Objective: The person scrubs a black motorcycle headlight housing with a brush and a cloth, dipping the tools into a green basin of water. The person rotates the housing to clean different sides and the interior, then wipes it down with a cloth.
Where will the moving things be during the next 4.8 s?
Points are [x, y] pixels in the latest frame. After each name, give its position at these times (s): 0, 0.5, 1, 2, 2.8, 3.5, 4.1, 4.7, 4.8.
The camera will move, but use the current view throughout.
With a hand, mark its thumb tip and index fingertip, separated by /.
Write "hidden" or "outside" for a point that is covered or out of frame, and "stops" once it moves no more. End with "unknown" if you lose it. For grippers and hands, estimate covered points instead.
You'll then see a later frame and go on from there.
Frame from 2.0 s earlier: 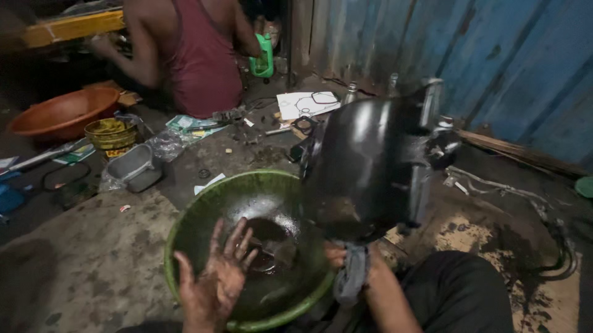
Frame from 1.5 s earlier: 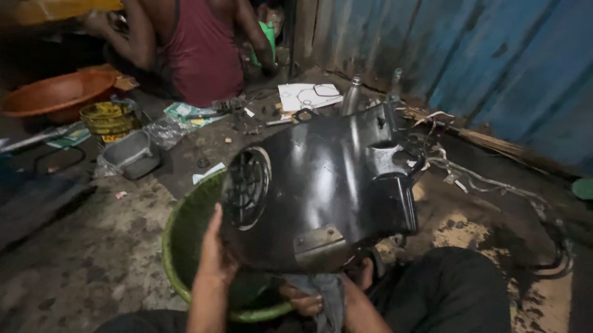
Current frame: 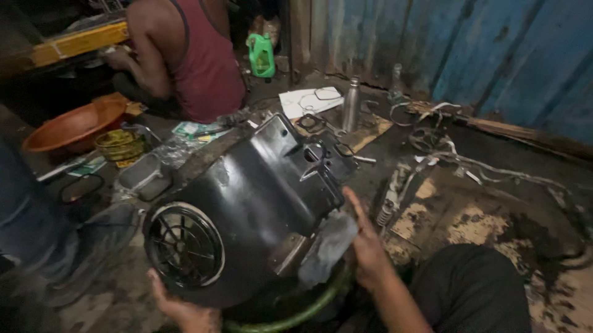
black plastic housing with round grille: [246, 215] [235, 214] [262, 229] [264, 237] [261, 234] [259, 232] [263, 227] [257, 239] [258, 245]
gray cloth: [328, 246] [352, 238] [337, 233] [345, 241] [339, 241] [342, 244] [365, 242] [366, 247] [370, 249]
left hand: [149, 273]/[169, 244] [150, 278]/[168, 247] [158, 275]/[178, 246] [163, 273]/[185, 248] [160, 275]/[180, 247] [167, 267]/[190, 244] [157, 269]/[178, 246] [155, 271]/[174, 247] [152, 275]/[170, 250]
right hand: [346, 224]/[348, 197] [377, 223]/[361, 218] [336, 230]/[345, 204] [349, 225]/[358, 204] [342, 227]/[346, 211] [348, 222]/[351, 213] [380, 221]/[361, 219] [385, 225]/[365, 225] [387, 224]/[369, 220]

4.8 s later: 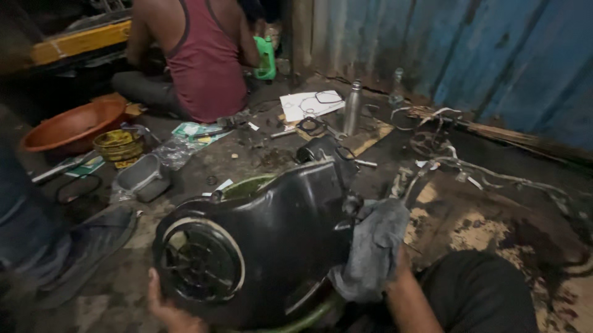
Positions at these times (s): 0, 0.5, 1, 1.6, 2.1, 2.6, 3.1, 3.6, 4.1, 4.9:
black plastic housing with round grille: [259, 245] [257, 262] [252, 264] [256, 263] [258, 262] [262, 256] [254, 249] [257, 215] [268, 216] [253, 222]
gray cloth: [372, 250] [375, 258] [368, 263] [372, 263] [378, 266] [387, 255] [364, 252] [331, 258] [332, 264] [340, 266]
left hand: [151, 274]/[170, 249] [142, 283]/[154, 263] [142, 278]/[161, 258] [148, 273]/[165, 254] [152, 271]/[171, 251] [156, 272]/[177, 253] [135, 283]/[153, 256] [182, 271]/[195, 248] [178, 271]/[201, 244] [170, 260]/[188, 252]
right hand: [390, 225]/[372, 221] [373, 227]/[362, 225] [370, 238]/[367, 222] [376, 237]/[366, 225] [398, 260]/[370, 228] [396, 230]/[370, 225] [388, 220]/[363, 217] [348, 224]/[334, 223] [346, 232]/[324, 223] [362, 230]/[339, 231]

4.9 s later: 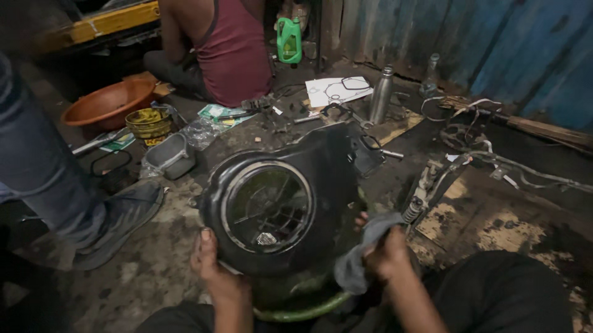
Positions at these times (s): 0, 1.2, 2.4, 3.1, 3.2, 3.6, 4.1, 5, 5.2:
black plastic housing with round grille: [283, 199] [236, 168] [204, 168] [262, 193] [262, 192] [266, 193] [263, 193] [260, 189] [258, 188]
paintbrush with dark handle: hidden hidden [317, 205] [328, 146] [329, 144] [329, 146] [327, 151] [325, 158] [324, 160]
left hand: [202, 231]/[218, 224] [172, 195]/[182, 179] [145, 204]/[156, 190] [202, 183]/[205, 187] [203, 182]/[205, 186] [203, 184]/[212, 180] [200, 185]/[212, 181] [197, 190]/[207, 183] [198, 191]/[208, 183]
right hand: [388, 215]/[363, 215] [289, 235]/[296, 226] [318, 207]/[318, 202] [331, 144]/[327, 142] [332, 140]/[328, 139] [332, 142]/[329, 140] [329, 149]/[326, 148] [329, 156]/[324, 154] [328, 156]/[322, 155]

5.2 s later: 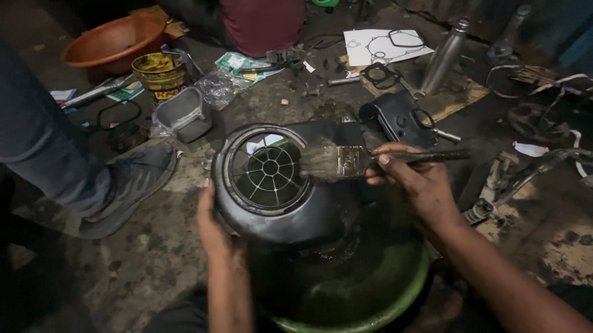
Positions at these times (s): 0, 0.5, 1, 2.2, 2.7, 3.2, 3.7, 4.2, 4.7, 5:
black plastic housing with round grille: [283, 183] [281, 169] [297, 175] [285, 167] [317, 190] [337, 214] [334, 219] [318, 199] [310, 189] [310, 188]
paintbrush with dark handle: [378, 159] [361, 192] [384, 155] [373, 183] [410, 157] [423, 141] [429, 140] [443, 159] [429, 197] [425, 211]
left hand: [206, 184]/[219, 172] [207, 193]/[227, 174] [222, 186]/[244, 170] [218, 188]/[238, 174] [232, 181]/[250, 170] [248, 180]/[260, 169] [238, 182]/[254, 172] [228, 180]/[245, 172] [227, 180]/[245, 177] [234, 182]/[249, 178]
right hand: [386, 156]/[376, 151] [366, 188]/[357, 183] [400, 151]/[392, 149] [388, 177]/[380, 178] [423, 144]/[419, 146] [435, 134]/[432, 137] [440, 135]/[432, 139] [443, 151]/[439, 153] [409, 190]/[408, 183] [400, 200]/[400, 199]

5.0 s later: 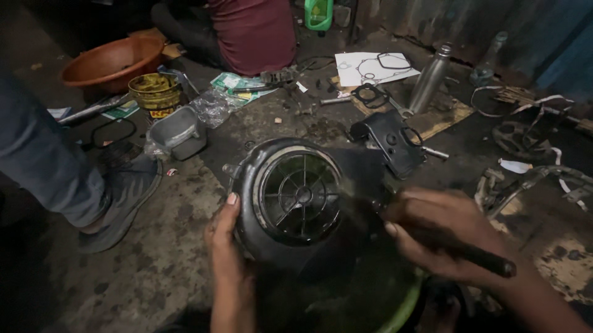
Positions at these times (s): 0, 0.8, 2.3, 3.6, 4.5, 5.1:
black plastic housing with round grille: [306, 205] [300, 185] [375, 195] [328, 201] [249, 166] [241, 176]
paintbrush with dark handle: [417, 227] [514, 125] hidden hidden [373, 183] [379, 178]
left hand: [231, 200]/[246, 196] [206, 208]/[222, 193] [218, 204]/[249, 213] [257, 207]/[268, 207] [202, 211]/[233, 192] [199, 218]/[229, 193]
right hand: [393, 216]/[393, 215] [535, 118]/[522, 128] [393, 157]/[377, 151] [391, 160]/[388, 163] [373, 182]/[369, 175] [396, 169]/[387, 176]

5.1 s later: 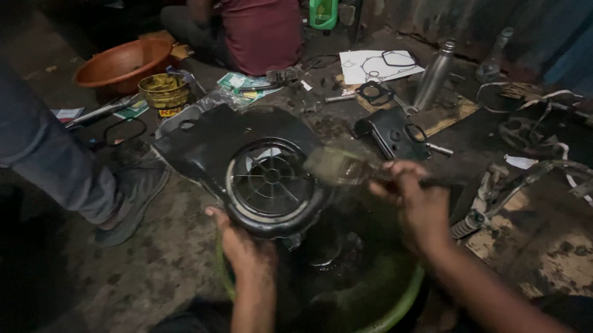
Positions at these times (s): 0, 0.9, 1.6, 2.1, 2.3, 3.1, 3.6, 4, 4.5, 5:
black plastic housing with round grille: [248, 171] [228, 167] [242, 170] [250, 162] [252, 153] [245, 160] [259, 162] [271, 167] [272, 171] [285, 162]
paintbrush with dark handle: [382, 173] [351, 235] [363, 239] [377, 221] [365, 221] [361, 222] [369, 223] [364, 234] [421, 167] [394, 170]
left hand: [208, 210]/[237, 188] [198, 215]/[231, 199] [219, 203]/[248, 190] [236, 198]/[261, 198] [243, 196]/[267, 201] [234, 200]/[260, 194] [231, 202]/[264, 191] [241, 203]/[271, 190] [233, 201]/[260, 187] [282, 196]/[299, 196]
right hand: [398, 164]/[390, 171] [372, 220]/[361, 226] [353, 255]/[354, 236] [378, 231]/[363, 219] [362, 234]/[354, 223] [355, 230]/[356, 226] [361, 238]/[362, 228] [365, 248]/[365, 243] [421, 168]/[426, 159] [377, 178]/[377, 161]

